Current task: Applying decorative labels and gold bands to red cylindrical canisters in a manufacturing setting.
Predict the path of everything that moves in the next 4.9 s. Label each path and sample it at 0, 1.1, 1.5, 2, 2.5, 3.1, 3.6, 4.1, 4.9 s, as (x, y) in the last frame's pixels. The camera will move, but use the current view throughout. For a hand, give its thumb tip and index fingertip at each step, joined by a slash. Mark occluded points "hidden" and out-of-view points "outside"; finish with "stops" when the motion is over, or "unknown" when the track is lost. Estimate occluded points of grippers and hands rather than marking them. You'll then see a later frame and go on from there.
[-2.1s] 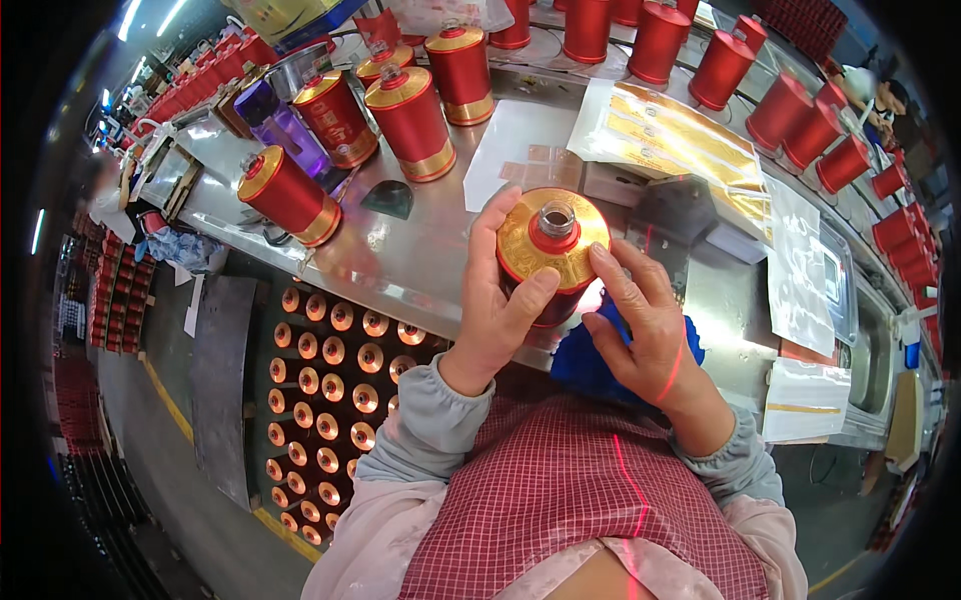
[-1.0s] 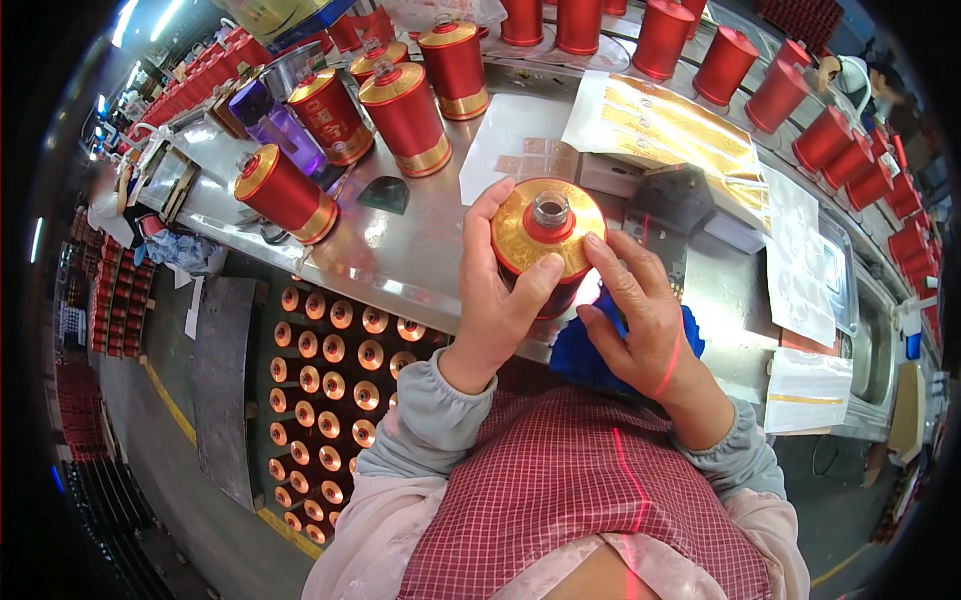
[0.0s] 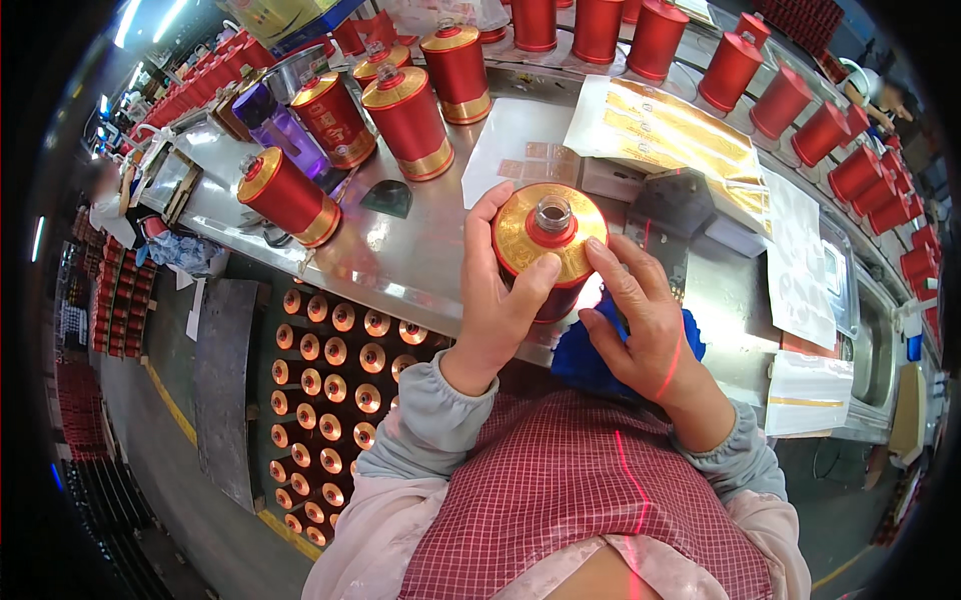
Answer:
green plastic scraper: hidden (617, 277) (617, 277) (658, 270) (597, 308) (627, 237) (636, 198) (602, 189) (594, 197)
left hand: (553, 256)/(511, 189) (490, 249)/(478, 213) (545, 270)/(529, 207) (574, 301)/(518, 213) (572, 295)/(496, 178) (587, 298)/(497, 180) (576, 314)/(524, 195) (579, 301)/(536, 194) (571, 304)/(540, 196)
right hand: (594, 316)/(592, 243) (605, 307)/(561, 263) (605, 311)/(562, 266) (669, 277)/(667, 243) (613, 309)/(612, 299) (626, 220)/(637, 203) (630, 173)/(633, 155) (600, 178)/(604, 157) (587, 178)/(592, 159)

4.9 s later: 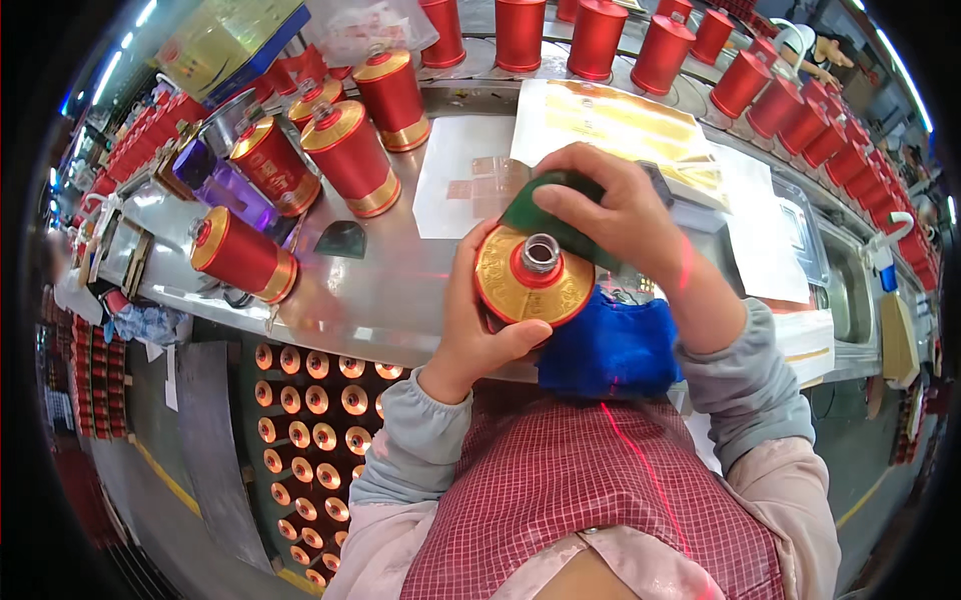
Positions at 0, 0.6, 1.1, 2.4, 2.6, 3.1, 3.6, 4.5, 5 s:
red bottle with gold top: (533, 279) (540, 281) (541, 276) (544, 279) (551, 272) (561, 282) stops
green plastic scraper: (553, 213) (557, 203) (536, 188) (532, 197) (520, 171) (524, 211) (550, 203) stops
left hand: (549, 325)/(497, 220) (550, 332)/(511, 219) (546, 327)/(528, 227) (553, 332)/(519, 224) (565, 307)/(526, 226) (561, 308)/(541, 223) (561, 311)/(530, 220) (546, 347)/(512, 291) (553, 355)/(489, 277)
right hand: (543, 195)/(545, 174) (549, 171)/(547, 155) (526, 179)/(530, 162) (520, 204)/(510, 174) (515, 187)/(507, 158) (511, 214)/(500, 187) (538, 191)/(542, 181) stops

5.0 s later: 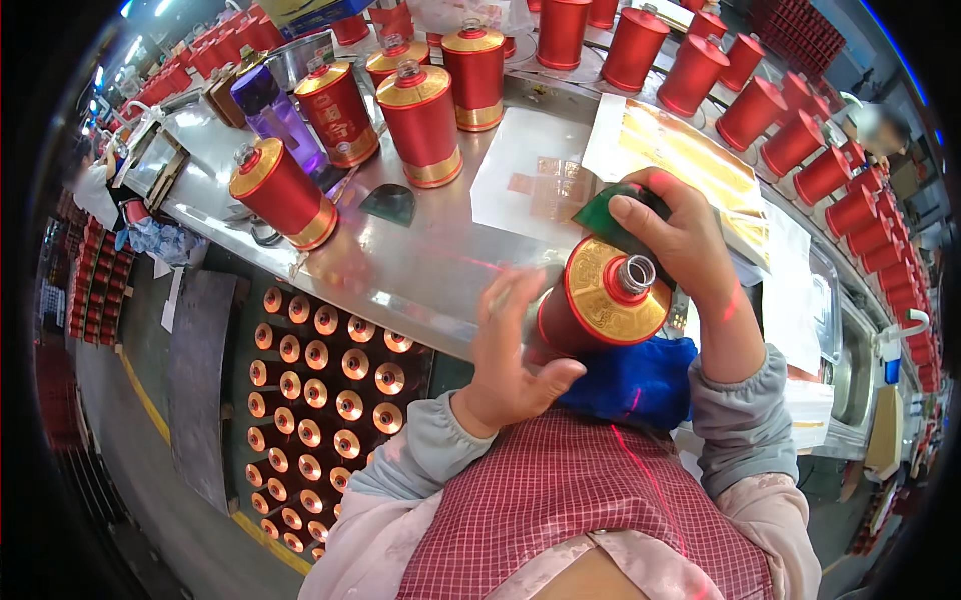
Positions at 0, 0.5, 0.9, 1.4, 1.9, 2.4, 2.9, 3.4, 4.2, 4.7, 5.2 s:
red bottle with gold top: (604, 297) (612, 291) (608, 294) (594, 287) (587, 270) (587, 272) (586, 278) (584, 278) (589, 272) stops
green plastic scraper: (617, 216) (600, 195) (653, 239) (632, 348) (607, 311) (646, 307) (656, 307) (656, 309) (614, 304) (682, 255) (652, 232)
left hand: (589, 367)/(546, 277) (615, 354)/(595, 235) (621, 353)/(558, 225) (608, 340)/(544, 221) (617, 311)/(537, 230) (612, 328)/(529, 227) (581, 295)/(557, 215) (550, 278)/(557, 219) (617, 309)/(538, 231) (617, 323)/(546, 233) (620, 319)/(553, 217)
right hand: (612, 203)/(615, 198) (588, 189)/(593, 171) (656, 201)/(651, 199) (645, 372)/(644, 349) (628, 358)/(619, 338) (642, 324)/(657, 303) (640, 318)/(656, 297) (635, 319)/(651, 301) (629, 330)/(627, 303) (676, 248)/(682, 235) (649, 218)/(651, 193)

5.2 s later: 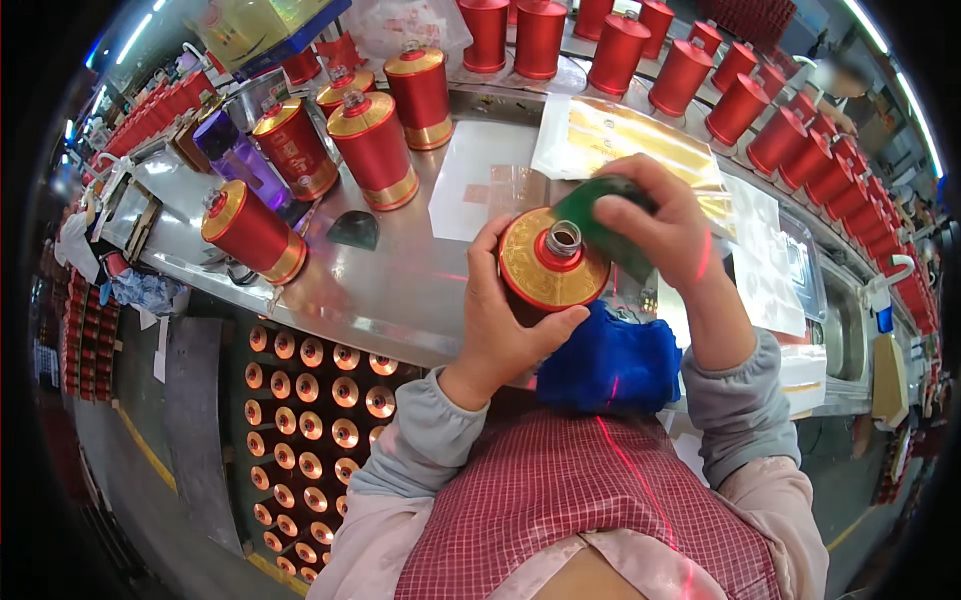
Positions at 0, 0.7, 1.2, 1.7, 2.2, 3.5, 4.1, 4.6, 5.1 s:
red bottle with gold top: (551, 268) (558, 273) (556, 282) (568, 284) (562, 280) (568, 274) (579, 280) (635, 313) (638, 288)
green plastic scraper: (604, 219) (587, 178) (581, 201) (524, 198) (589, 210) (661, 223) (687, 307) hidden hidden
left hand: (584, 308)/(504, 219) (571, 314)/(527, 224) (548, 315)/(532, 227) (561, 308)/(558, 230) (566, 338)/(496, 231) (585, 331)/(519, 222) (597, 330)/(560, 217) (653, 245)/(660, 261) (650, 230)/(647, 237)
right hand: (598, 205)/(598, 181) (573, 182)/(570, 159) (564, 179)/(560, 156) (516, 206)/(506, 180) (588, 187)/(581, 179) (658, 217)/(666, 199) (688, 303)/(686, 262) (696, 324)/(696, 273) (690, 301)/(689, 255)

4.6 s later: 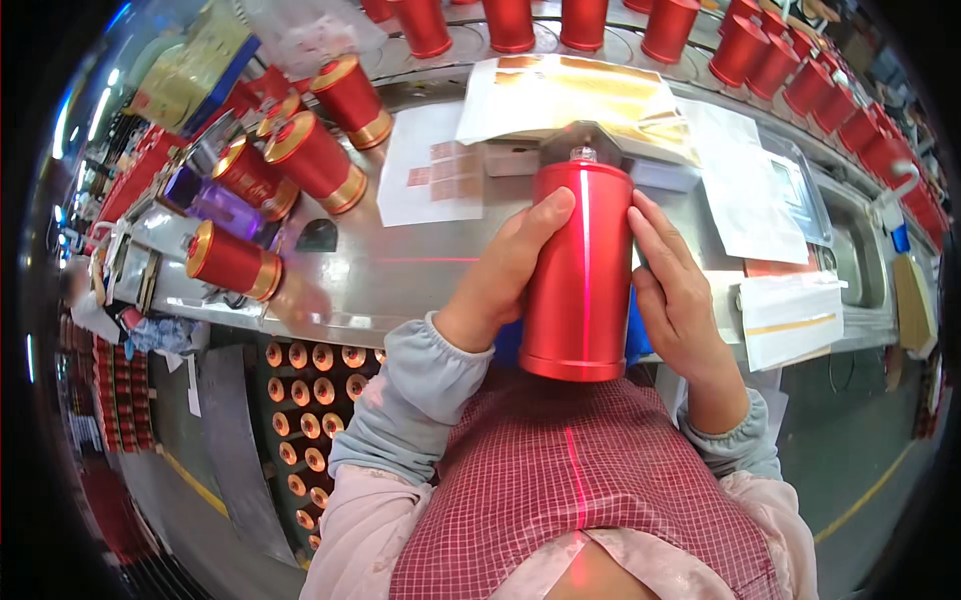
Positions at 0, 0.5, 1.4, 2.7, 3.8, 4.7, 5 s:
red bottle with gold top: (578, 267) (590, 238) stops
white glossy backing sheet: (743, 183) (743, 183) (742, 201) (742, 196) (755, 168) (828, 226) (850, 370)
left hand: (565, 190)/(594, 207) (578, 176)/(587, 184) (537, 240)/(517, 213) (721, 249)/(717, 244) (716, 247)/(715, 244) (735, 331)/(738, 320) (731, 351)/(735, 345)
right hand: (648, 268)/(630, 211) (648, 244)/(632, 193) (738, 260)/(740, 239) (737, 255)/(737, 231) (804, 152)/(807, 145) (875, 243)/(872, 234) (864, 408)/(862, 393)

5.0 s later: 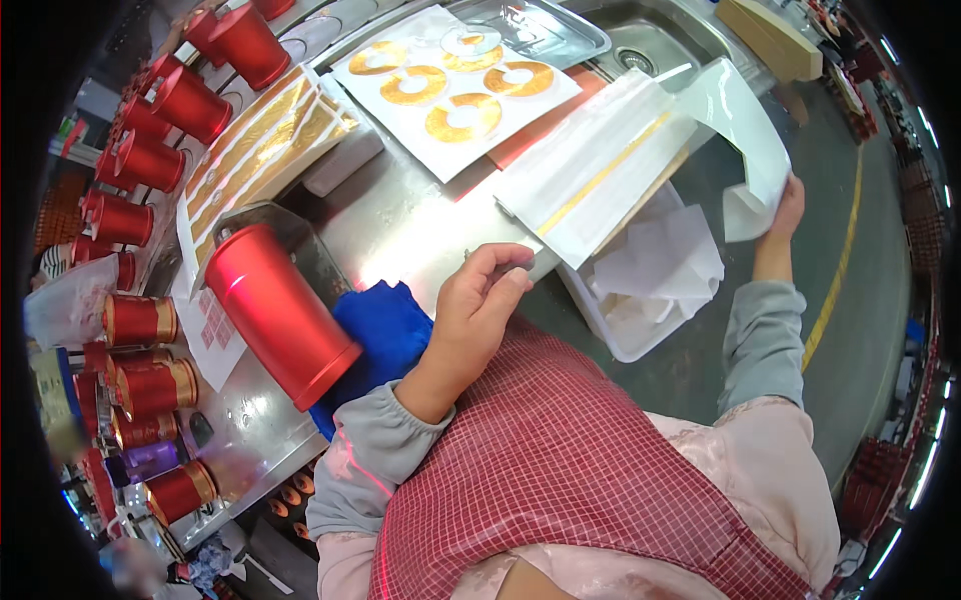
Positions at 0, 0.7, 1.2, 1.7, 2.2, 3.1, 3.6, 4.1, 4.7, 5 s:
green plastic scraper: hidden hidden hidden hidden hidden (432, 230) (467, 244) (484, 246) hidden hidden
white glossy backing sheet: (743, 142) (667, 273) stops
left hand: (519, 275)/(530, 257) (541, 324)/(544, 289) (354, 376)/(289, 338) (309, 383)/(269, 342) (287, 389)/(281, 351) (293, 413)/(274, 348) (296, 464)/(253, 412) (548, 311)/(548, 312) (556, 196)/(535, 165) (564, 199)/(535, 165)
right hand: (786, 171)/(773, 157) (676, 196)/(665, 173) (463, 217)/(398, 204) (377, 240)/(323, 237) (433, 234)/(381, 208) (459, 263)/(455, 238) (502, 299)/(509, 282) (573, 221)/(571, 214) (569, 187)/(566, 181) (570, 183)/(562, 174)

